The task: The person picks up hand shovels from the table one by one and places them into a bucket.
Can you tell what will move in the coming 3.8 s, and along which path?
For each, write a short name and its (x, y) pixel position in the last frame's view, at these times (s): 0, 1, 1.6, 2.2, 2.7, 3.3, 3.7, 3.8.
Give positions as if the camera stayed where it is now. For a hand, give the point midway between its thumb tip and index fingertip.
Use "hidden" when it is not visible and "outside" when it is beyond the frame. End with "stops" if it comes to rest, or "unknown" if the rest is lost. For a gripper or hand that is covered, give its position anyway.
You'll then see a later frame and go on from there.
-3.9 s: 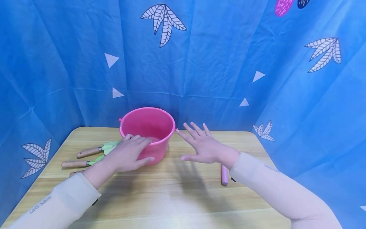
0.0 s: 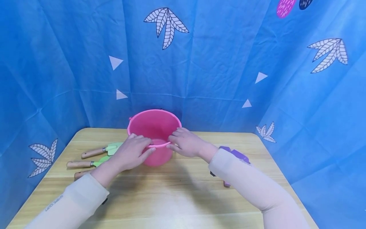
pink plastic bucket: (155, 138) (160, 140) (164, 142) (168, 144) (172, 146) (175, 147) (178, 149) (178, 150)
left hand: (153, 151) (156, 154) (160, 157) (164, 160) (167, 162) (170, 165) stops
right hand: (165, 146) (169, 150) (174, 154) (178, 158) (182, 160) (185, 163) stops

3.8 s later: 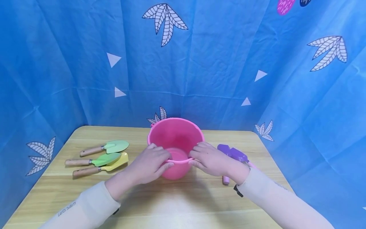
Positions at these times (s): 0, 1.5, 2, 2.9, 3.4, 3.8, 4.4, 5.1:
left hand: (170, 165) (173, 172) (173, 172) (155, 155) (125, 150) (107, 152) (91, 161) (92, 167)
right hand: (186, 164) (191, 171) stops

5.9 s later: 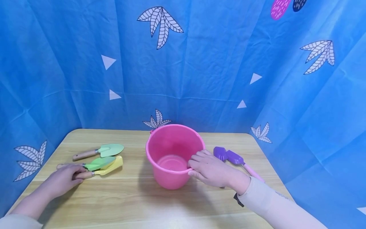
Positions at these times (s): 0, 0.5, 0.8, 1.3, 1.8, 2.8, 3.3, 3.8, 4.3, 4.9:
yellow hand shovel with wooden handle: (94, 173) (97, 173) (99, 173) (103, 172) (109, 167) (122, 161) (124, 151) (125, 137) (127, 128) (137, 117)
left hand: (81, 178) (82, 178) (84, 175) (87, 174) (95, 166) (115, 151) (118, 141) (120, 126) (122, 113) (134, 101)

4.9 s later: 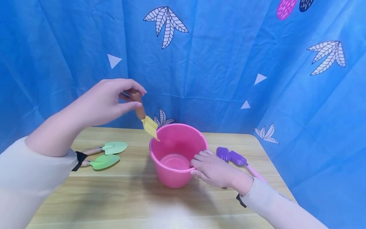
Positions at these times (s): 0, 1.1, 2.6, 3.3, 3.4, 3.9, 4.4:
yellow hand shovel with wooden handle: (144, 118) (169, 130) (177, 148) (182, 152) (183, 153) (181, 154) (177, 156)
left hand: (139, 101) (168, 116) (177, 139) (182, 143) (183, 143) (178, 147) (174, 154)

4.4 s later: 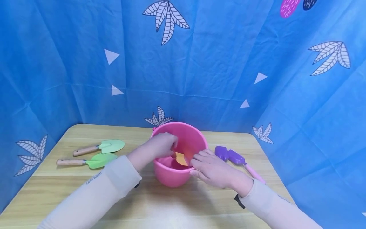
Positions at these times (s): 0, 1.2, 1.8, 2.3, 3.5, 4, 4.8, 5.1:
left hand: (173, 154) (168, 160) (168, 160) (171, 154) (151, 141) (134, 141) (100, 144) (94, 147)

